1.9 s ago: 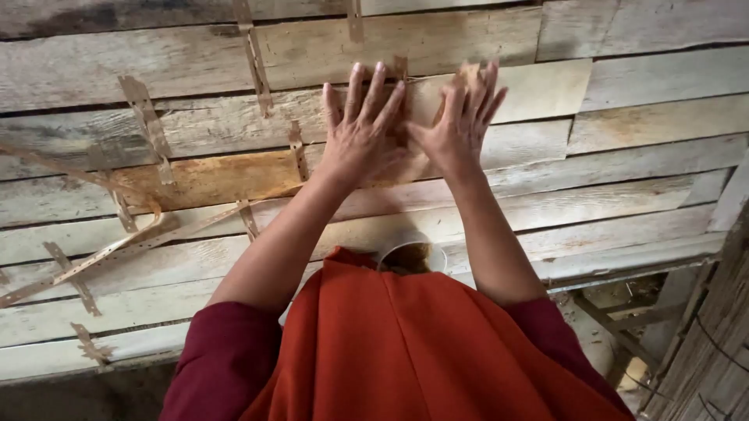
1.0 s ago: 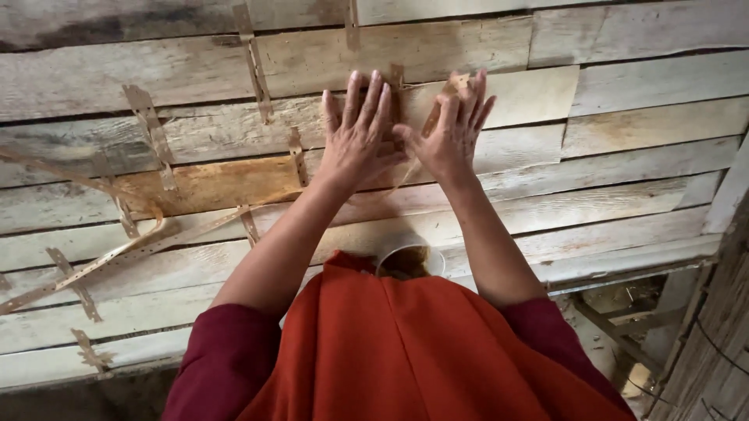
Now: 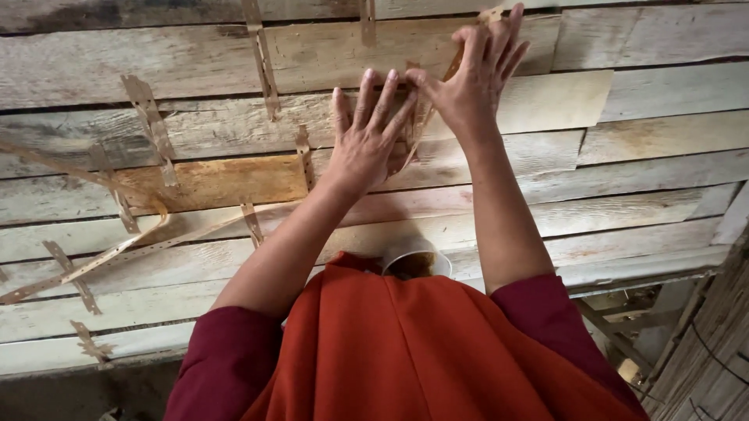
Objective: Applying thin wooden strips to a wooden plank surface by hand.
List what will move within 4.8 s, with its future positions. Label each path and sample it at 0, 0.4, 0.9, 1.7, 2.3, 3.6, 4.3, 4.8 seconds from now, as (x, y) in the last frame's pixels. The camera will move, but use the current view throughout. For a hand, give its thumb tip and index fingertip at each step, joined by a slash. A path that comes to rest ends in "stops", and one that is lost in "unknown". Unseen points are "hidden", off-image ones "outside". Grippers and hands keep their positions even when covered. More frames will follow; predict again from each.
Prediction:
long perforated brown tape strip: (412, 152) (417, 146) (404, 190) (417, 196) (392, 222) (417, 294) (384, 312) (390, 307)
left hand: (388, 152)/(415, 94) (414, 149)/(408, 89) (417, 166)/(409, 86) (423, 162)/(405, 83) (495, 88)/(496, 38) (404, 297)/(403, 308) (381, 323)/(378, 335) (389, 309)/(388, 323)
right hand: (402, 71)/(456, 44) (420, 54)/(503, 6) (411, 122)/(453, 81) (404, 170)/(446, 128) (451, 156)/(469, 150) (456, 301)/(470, 288) (500, 274)/(507, 281) (541, 266)/(553, 247)

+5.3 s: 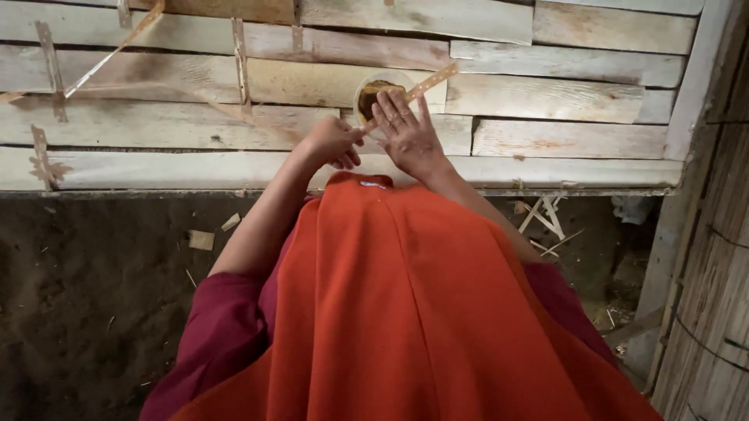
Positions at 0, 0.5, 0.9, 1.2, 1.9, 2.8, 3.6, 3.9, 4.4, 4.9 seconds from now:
long perforated brown tape strip: (365, 130) (364, 119) (364, 115) (296, 143) (198, 114) (321, 172) (321, 189) (318, 146) (317, 155) (314, 154)
clear plastic cup with brown sponge: (383, 99) (383, 99) (383, 99) (383, 99) (391, 102) (513, 105) stops
left hand: (368, 127)/(362, 145) (366, 116)/(358, 142) (359, 118)/(359, 137) (367, 113)/(359, 139) (294, 48)/(312, 105) (425, 144)/(437, 138) (334, 97)/(339, 99) (316, 112)/(322, 114) (323, 123)/(327, 120) (316, 119)/(324, 118)
right hand: (378, 140)/(372, 105) (383, 140)/(368, 103) (400, 127)/(390, 86) (372, 146)/(368, 102) (381, 129)/(371, 100) (438, 100)/(420, 119) (351, 168)/(353, 161) (366, 151)/(368, 148) (348, 135)/(355, 120) (350, 134)/(357, 121)

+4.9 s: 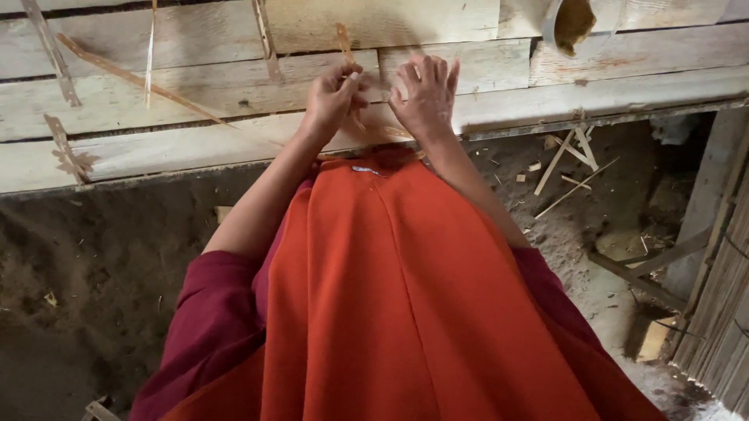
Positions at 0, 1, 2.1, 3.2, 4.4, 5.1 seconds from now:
long perforated brown tape strip: (357, 115) (385, 100) (385, 92) (388, 102) (386, 104) (400, 145)
left hand: (356, 73)/(363, 71) (378, 46)/(381, 49) (375, 38)/(370, 15) (391, 70)/(389, 35) (398, 118)/(387, 38) (392, 117)/(372, 33)
right hand: (392, 86)/(400, 70) (387, 117)/(387, 125) (383, 113)/(385, 121) (384, 114)/(388, 124) (388, 120)/(387, 126) (377, 76)/(429, 37)

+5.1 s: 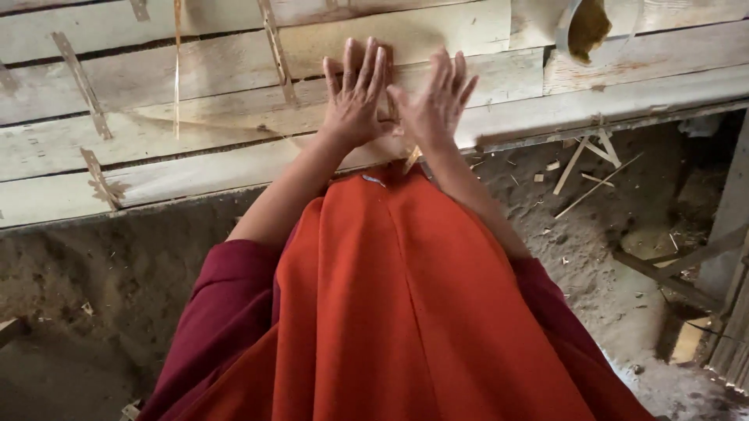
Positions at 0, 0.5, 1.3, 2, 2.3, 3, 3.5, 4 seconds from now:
long perforated brown tape strip: (412, 158) (410, 145) (418, 131) (418, 158) (441, 159) (585, 48) (624, 62) (601, 73)
left hand: (403, 131)/(381, 51) (398, 135)/(381, 53) (401, 133)/(386, 58) (409, 130)/(389, 57) (428, 116)/(437, 51) (601, 16)/outside outside (583, 8)/outside
right hand: (387, 91)/(437, 51) (387, 73)/(422, 44) (385, 48)/(423, 27) (383, 134)/(419, 92) (456, 105)/(445, 99) (566, 75)/(569, 72) (641, 83)/(629, 90) (588, 18)/outside

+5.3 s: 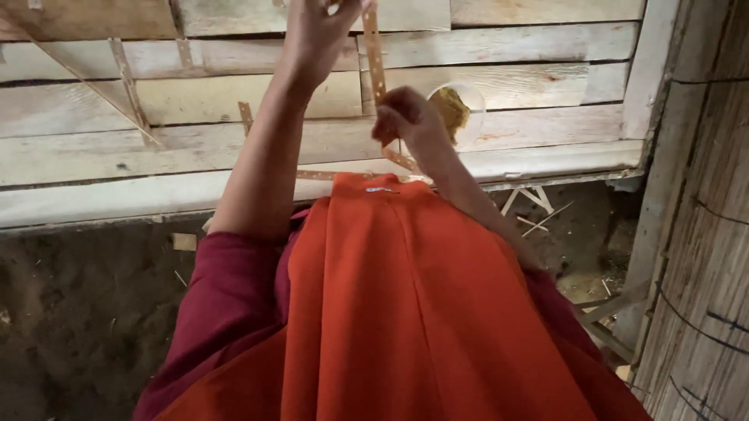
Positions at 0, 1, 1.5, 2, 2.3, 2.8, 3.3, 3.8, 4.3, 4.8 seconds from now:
long perforated brown tape strip: (392, 154) (361, 81) (359, 78) (361, 88) (367, 95) (362, 94) (361, 99) stops
left hand: outside (352, 19)/(350, 19) (347, 12)/(350, 6) (360, 41)/(362, 19) (357, 40)/(361, 21) (358, 46)/(362, 21) (360, 42)/(362, 23) (360, 44)/(363, 21) (363, 54)/(363, 20) (358, 64)/(359, 16)
right hand: (379, 109)/(382, 110) (358, 93)/(359, 101) (358, 92)/(358, 99) (356, 100)/(360, 106) (360, 117)/(376, 109) (357, 111)/(372, 100) (359, 111)/(360, 120) (363, 116)/(364, 126) (359, 112)/(359, 126) (358, 113)/(357, 129)

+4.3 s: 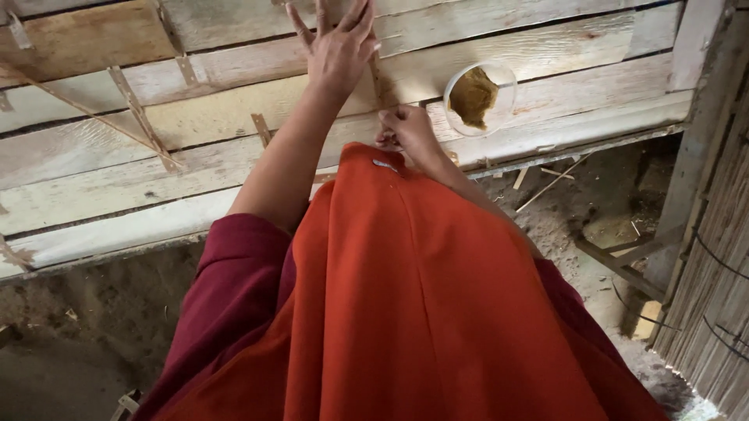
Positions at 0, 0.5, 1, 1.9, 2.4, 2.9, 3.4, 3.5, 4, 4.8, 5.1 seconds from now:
long perforated brown tape strip: (382, 103) (383, 102) (385, 101) (389, 113) (392, 126) (389, 126) (430, 178) (430, 172) (388, 90) (389, 86) (412, 114)
left hand: (377, 43)/(374, 4) (373, 57)/(370, 3) (384, 64)/(386, 27) (380, 97)/(386, 59) (387, 106)/(385, 58) (391, 126)/(385, 60) (382, 124)/(382, 60) (378, 107)/(382, 61) (387, 128)/(381, 60) (385, 118)/(383, 57) (383, 125)/(381, 58)
right hand: (380, 112)/(382, 126) (380, 115)/(382, 132) (382, 115)/(386, 130) (382, 116)/(395, 129) (382, 131)/(384, 135) (383, 133)/(388, 143) (370, 141)/(368, 128) (379, 128)/(378, 139) (363, 33)/outside (360, 32)/outside (365, 21)/outside

